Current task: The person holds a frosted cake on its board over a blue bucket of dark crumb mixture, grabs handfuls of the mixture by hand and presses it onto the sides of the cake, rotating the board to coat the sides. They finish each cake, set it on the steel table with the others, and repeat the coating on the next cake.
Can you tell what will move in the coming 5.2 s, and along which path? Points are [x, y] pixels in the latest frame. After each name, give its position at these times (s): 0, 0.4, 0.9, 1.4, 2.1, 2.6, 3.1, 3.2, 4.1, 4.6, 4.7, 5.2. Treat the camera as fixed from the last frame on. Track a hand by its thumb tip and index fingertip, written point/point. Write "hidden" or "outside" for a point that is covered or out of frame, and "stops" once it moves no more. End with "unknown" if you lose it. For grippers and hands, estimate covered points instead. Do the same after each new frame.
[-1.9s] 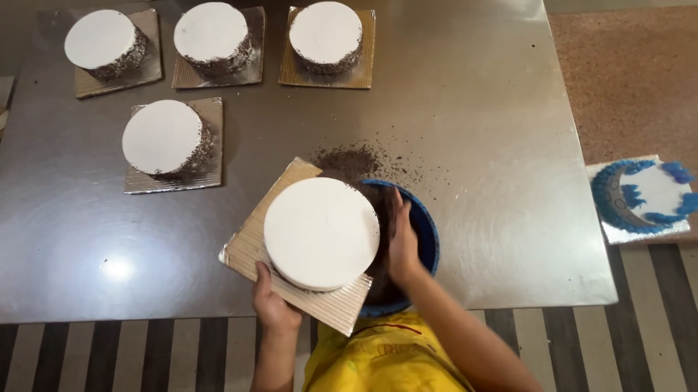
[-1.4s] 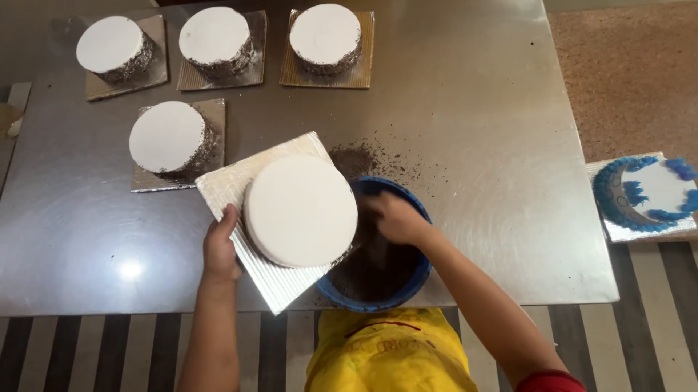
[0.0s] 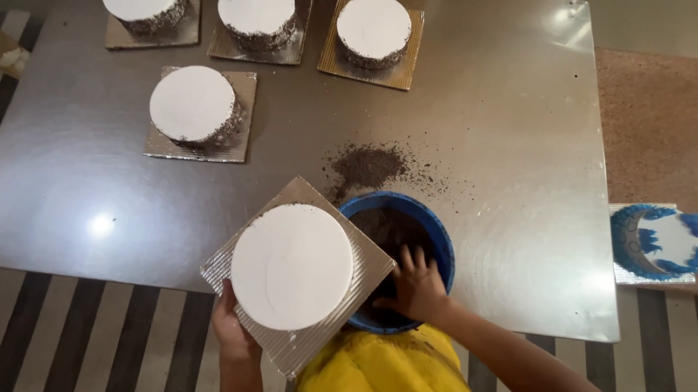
white frosted cake on square foil board: [292, 268] [305, 261] [301, 251] [336, 228] [316, 213] [363, 256] [298, 274] [287, 269] [300, 252] [334, 229] [344, 227] [336, 224]
left hand: [225, 282]/[252, 265] [237, 263]/[262, 252] [235, 232]/[256, 231] [269, 253]/[289, 231] [249, 231]/[258, 212] [254, 321]/[289, 280] [231, 297]/[254, 282] [220, 295]/[239, 278] [234, 248]/[253, 240] [270, 250]/[293, 236] [280, 260]/[297, 240] [267, 208]/[284, 201]
right hand: [374, 302]/[382, 266] [370, 279]/[364, 269] [406, 196]/[381, 197] [423, 203]/[412, 187] [398, 240]/[385, 220] [397, 192]/[378, 199] [374, 245]/[371, 223] [376, 263]/[370, 237] [407, 206]/[386, 211] [433, 228]/[409, 204] [434, 218]/[420, 196] [411, 221]/[395, 202]

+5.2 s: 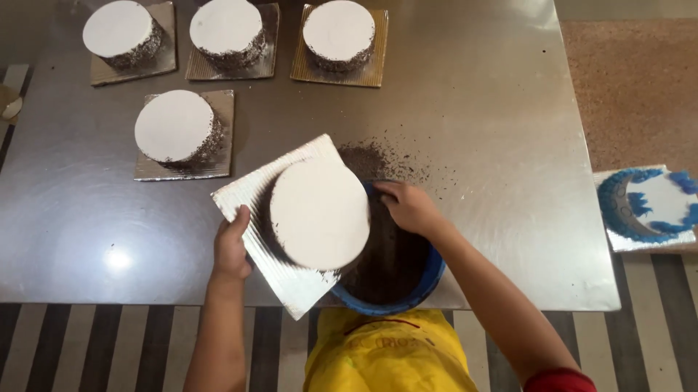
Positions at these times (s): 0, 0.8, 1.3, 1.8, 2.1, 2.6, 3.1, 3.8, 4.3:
white frosted cake on square foil board: [316, 216] [335, 241] [295, 264] [300, 251] [293, 243] [307, 229] [316, 219] [316, 212] [295, 255]
left hand: [246, 205]/[264, 198] [241, 324]/[272, 278] [252, 291]/[267, 275] [255, 270]/[267, 261] [244, 254]/[259, 243] [255, 245]/[273, 232] [243, 210]/[267, 205] [248, 247]/[264, 225] [220, 252]/[242, 246]
right hand: [391, 205]/[374, 189] [379, 186]/[364, 191] [365, 238]/[360, 217] [372, 282]/[364, 268] [389, 211]/[376, 218] [394, 200]/[365, 190] [388, 190]/[380, 170] [401, 233]/[392, 216] [445, 275]/[440, 266]

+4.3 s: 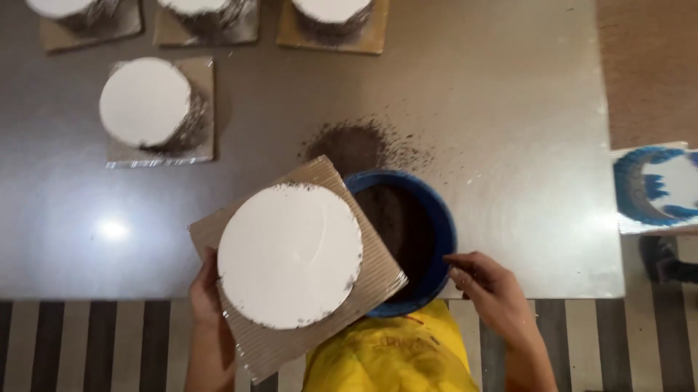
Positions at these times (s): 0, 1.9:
white frosted cake on square foil board: [290, 257] [461, 15]
blue bucket of dark crumbs: [388, 242] [434, 370]
pile of dark crumbs: [348, 147] [382, 177]
left hand: [208, 249]/[233, 240] [378, 214]/[404, 159]
right hand: [452, 272]/[446, 261] outside

